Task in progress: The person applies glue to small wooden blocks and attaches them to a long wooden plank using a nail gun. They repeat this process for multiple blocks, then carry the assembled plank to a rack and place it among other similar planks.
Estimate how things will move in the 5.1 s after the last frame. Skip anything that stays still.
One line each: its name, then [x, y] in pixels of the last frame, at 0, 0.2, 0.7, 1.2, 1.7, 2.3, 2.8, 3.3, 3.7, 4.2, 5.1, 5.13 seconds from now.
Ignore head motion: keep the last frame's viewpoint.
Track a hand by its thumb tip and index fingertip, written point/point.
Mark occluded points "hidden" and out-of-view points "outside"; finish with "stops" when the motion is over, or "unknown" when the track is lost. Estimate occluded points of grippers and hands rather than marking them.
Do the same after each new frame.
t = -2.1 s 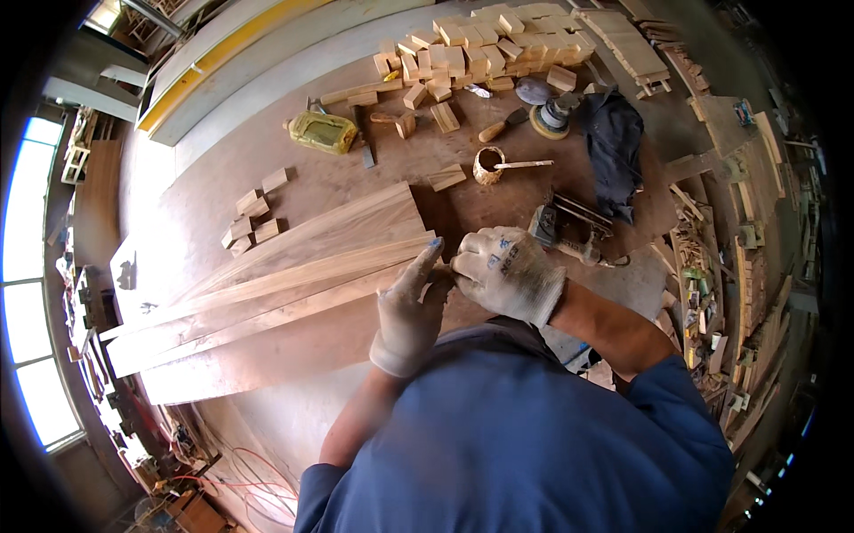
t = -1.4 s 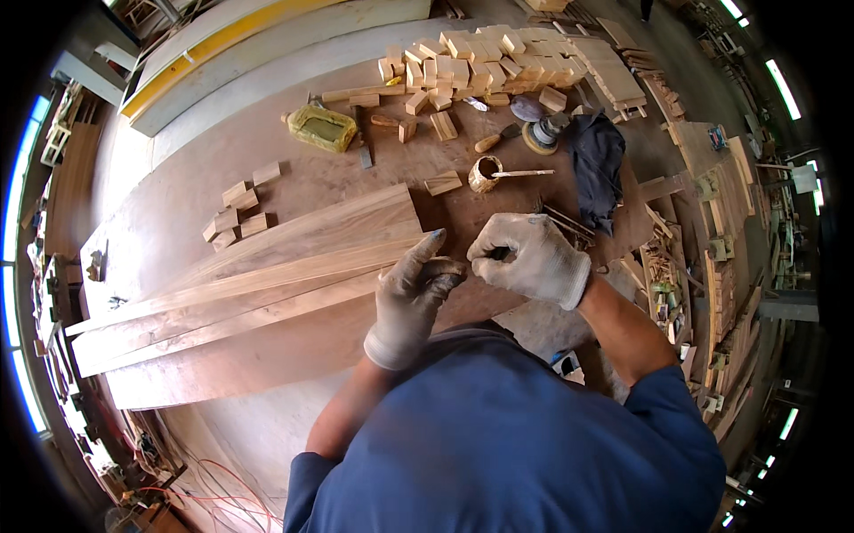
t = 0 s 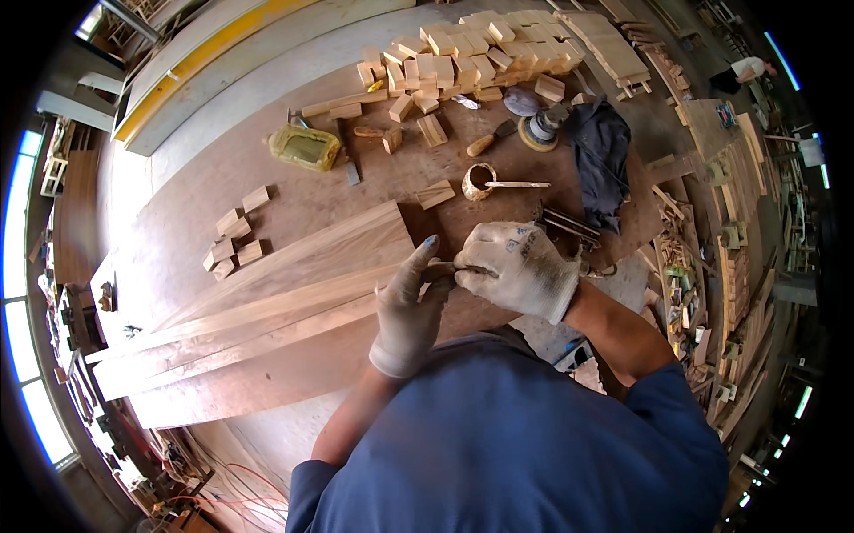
wooden glue stick: [518, 184] [518, 184] [518, 184] [518, 184] [519, 183] [533, 170] [535, 172] [540, 183] [545, 196] [541, 188] [545, 195] [543, 197]
small wooden block: [435, 195] [435, 195] [435, 195] [435, 195] [435, 195] [435, 194] [431, 201] [440, 208] [452, 210] [455, 215] [447, 212] [446, 212]
long narrow wooden plank: [247, 312] [247, 312] [247, 312] [258, 311] [272, 301] stops
left hand: [447, 280]/[435, 241] [447, 282]/[438, 244] [446, 281]/[433, 244] [365, 293]/[359, 263] [396, 279]/[389, 250] [437, 205]/[433, 185] [417, 204]/[433, 199] [419, 207]/[444, 203] [429, 208]/[454, 206] [432, 215]/[453, 205] [420, 213]/[447, 202] [420, 213]/[446, 202]
right hand: [467, 275]/[470, 264] [466, 274]/[470, 268] [490, 272]/[496, 267] [499, 232]/[506, 212] [494, 190]/[496, 182] [520, 173]/[515, 179] [530, 166]/[519, 174] [548, 170]/[537, 178] [560, 182]/[548, 190] [550, 182]/[536, 183] [551, 192]/[537, 193] [547, 195]/[534, 196]

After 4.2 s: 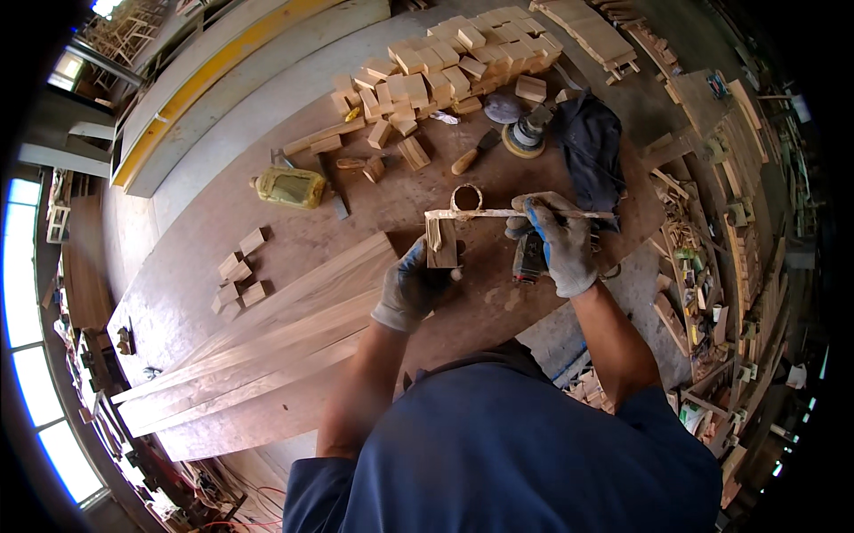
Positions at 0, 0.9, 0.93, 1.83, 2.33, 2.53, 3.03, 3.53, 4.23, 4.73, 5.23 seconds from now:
wooden glue stick: [520, 213] [524, 223] [522, 225] [517, 272] [520, 268] [507, 256] [503, 273] [520, 231] [510, 185] stops
small wooden block: [442, 243] [433, 243] [431, 242] [417, 239] [415, 240] [418, 241] [421, 242] [419, 251] [407, 271] [401, 274] [395, 291]
left hand: [419, 245]/[440, 231] [407, 246]/[432, 230] [406, 246]/[432, 230] [424, 254]/[421, 233] [403, 248]/[419, 233] [397, 246]/[422, 234] [423, 255]/[419, 232] [404, 257]/[425, 243] [414, 289]/[403, 255] [400, 290]/[390, 257] [388, 310]/[380, 279]
right hand: [532, 202]/[518, 203] [532, 215]/[520, 216] [528, 219]/[516, 220] [517, 278]/[507, 269] [519, 270]/[510, 267] [503, 259]/[494, 252] [505, 277]/[493, 273] [523, 225]/[508, 224] [453, 268]/[454, 262] [420, 295]/[417, 273] [443, 301]/[443, 288]

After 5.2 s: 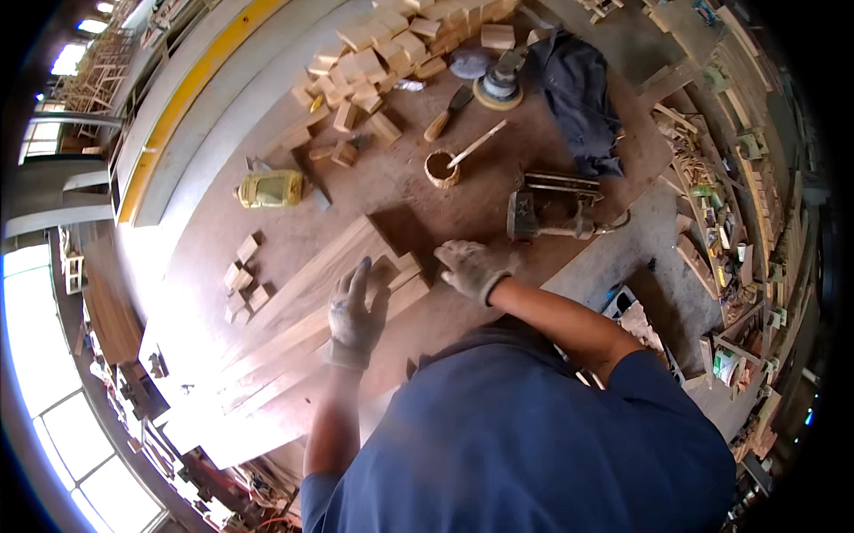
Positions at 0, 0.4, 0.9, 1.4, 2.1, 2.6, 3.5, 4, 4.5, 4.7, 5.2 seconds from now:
small wooden block: [383, 272] [404, 266] [406, 265] [410, 263] stops
grey pneumatic nail gun: [542, 212] [542, 212] [542, 212] [542, 212] [542, 212] [542, 212] [538, 215] [519, 222] [470, 246] [470, 249] [462, 247]
left hand: [382, 292]/[368, 262] [400, 283]/[393, 256] [403, 285]/[393, 254] [409, 277]/[403, 251] stops
right hand: [444, 273]/[441, 259] [455, 288]/[448, 270] [454, 288]/[448, 271] [428, 277]/[432, 259] [416, 271]/[423, 264] [414, 271]/[423, 263] [545, 239]/[550, 200] [536, 235]/[528, 207] [475, 259]/[466, 248] [476, 258]/[466, 247] [476, 251]/[466, 235]

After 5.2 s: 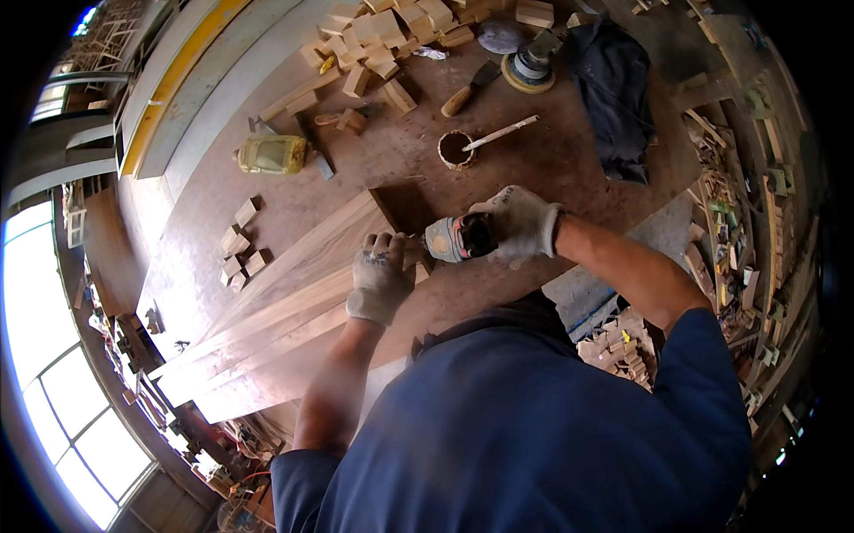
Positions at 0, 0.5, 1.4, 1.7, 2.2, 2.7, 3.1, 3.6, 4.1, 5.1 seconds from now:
long narrow wooden plank: [280, 310] [280, 310] [280, 310] [274, 314] [263, 326] [256, 328] [249, 330] [258, 324] stops
grey pneumatic nail gun: [466, 236] [464, 232] [467, 227] [487, 218] [405, 217] [347, 247] [332, 246] [325, 263] [316, 275] [381, 258]
left hand: [410, 261]/[404, 239] [410, 259]/[404, 238] [410, 259]/[404, 237] [412, 259]/[407, 236] [418, 250]/[411, 223] [441, 230]/[434, 211] [434, 221]/[423, 205] [447, 215]/[445, 196] [453, 221]/[447, 199] [409, 244]/[410, 232]
right hand: [481, 245]/[472, 227] [483, 246]/[466, 228] [477, 243]/[467, 226] [497, 242]/[491, 228] [439, 244]/[431, 215] [393, 262]/[392, 239] [377, 261]/[378, 236] [363, 261]/[371, 227] [354, 262]/[366, 243] [426, 283]/[436, 248]

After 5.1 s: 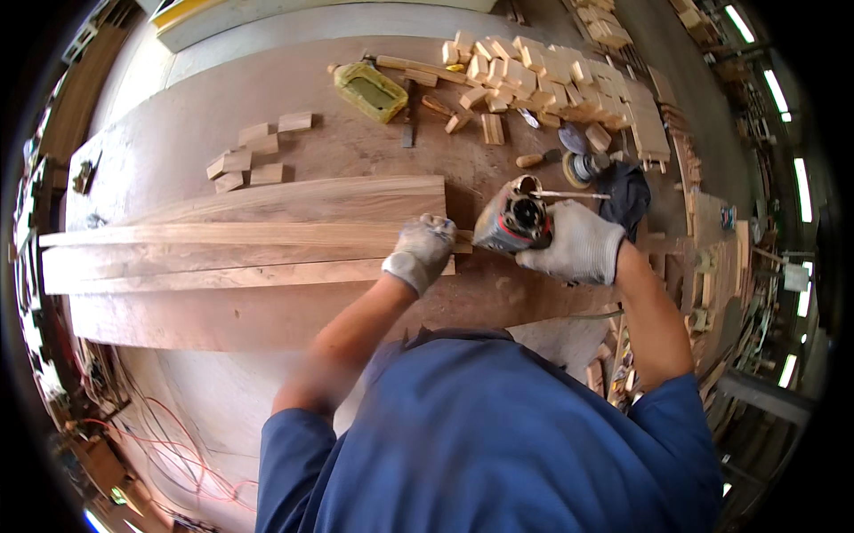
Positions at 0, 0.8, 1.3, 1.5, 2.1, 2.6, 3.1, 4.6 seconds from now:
long narrow wooden plank: [247, 233] [283, 227] [281, 228] [278, 230] [231, 234] [225, 239] [343, 279] [390, 348]
grey pneumatic nail gun: [516, 220] [551, 263] stops
left hand: [444, 241]/[445, 232] [427, 253]/[431, 232] [424, 255]/[429, 232] [426, 254]/[431, 232] [428, 252]/[432, 236] [431, 268]/[433, 231] [217, 259]/[233, 272] [377, 482]/[368, 442]
right hand: [526, 258]/[528, 240] [535, 274]/[543, 258] [460, 241]/[458, 244] [460, 240]/[460, 245] [456, 251]/[466, 230] [443, 252]/[440, 247] [546, 314]/[549, 301] [669, 283]/[706, 259]

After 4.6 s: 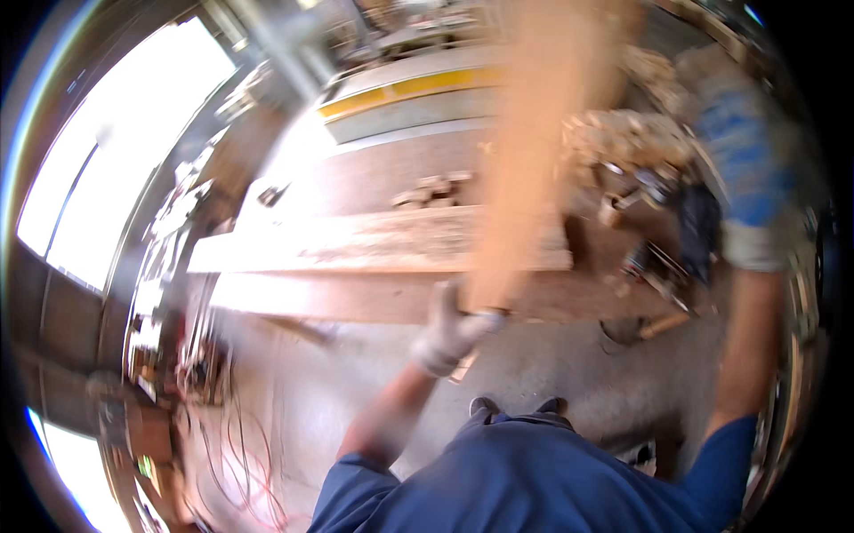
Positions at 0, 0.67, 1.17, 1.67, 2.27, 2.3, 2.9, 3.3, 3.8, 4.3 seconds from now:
long narrow wooden plank: [520, 180] [445, 330] [393, 286] [460, 286] [416, 272] stops
small wooden block: [422, 192] [422, 192] [422, 192] [422, 192] [422, 192] [422, 192] [423, 197] [513, 199] [574, 217] [588, 206]
left hand: [503, 319]/[501, 295] [476, 337]/[492, 309] [374, 283]/[376, 281] [392, 282]/[398, 262] [383, 256]/[384, 237] [391, 251]/[390, 232] [422, 208]/[426, 194] [498, 194]/[514, 204] [561, 216]/[568, 224] [590, 219]/[590, 217]
right hand: [690, 177]/[710, 154] [725, 280]/[704, 272] [705, 326]/[698, 319] [554, 278]/[547, 284] [514, 295]/[502, 301] [522, 302]/[507, 306] [565, 346]/[559, 353] [644, 244]/[646, 252] [626, 203]/[626, 207] [642, 199]/[639, 204]

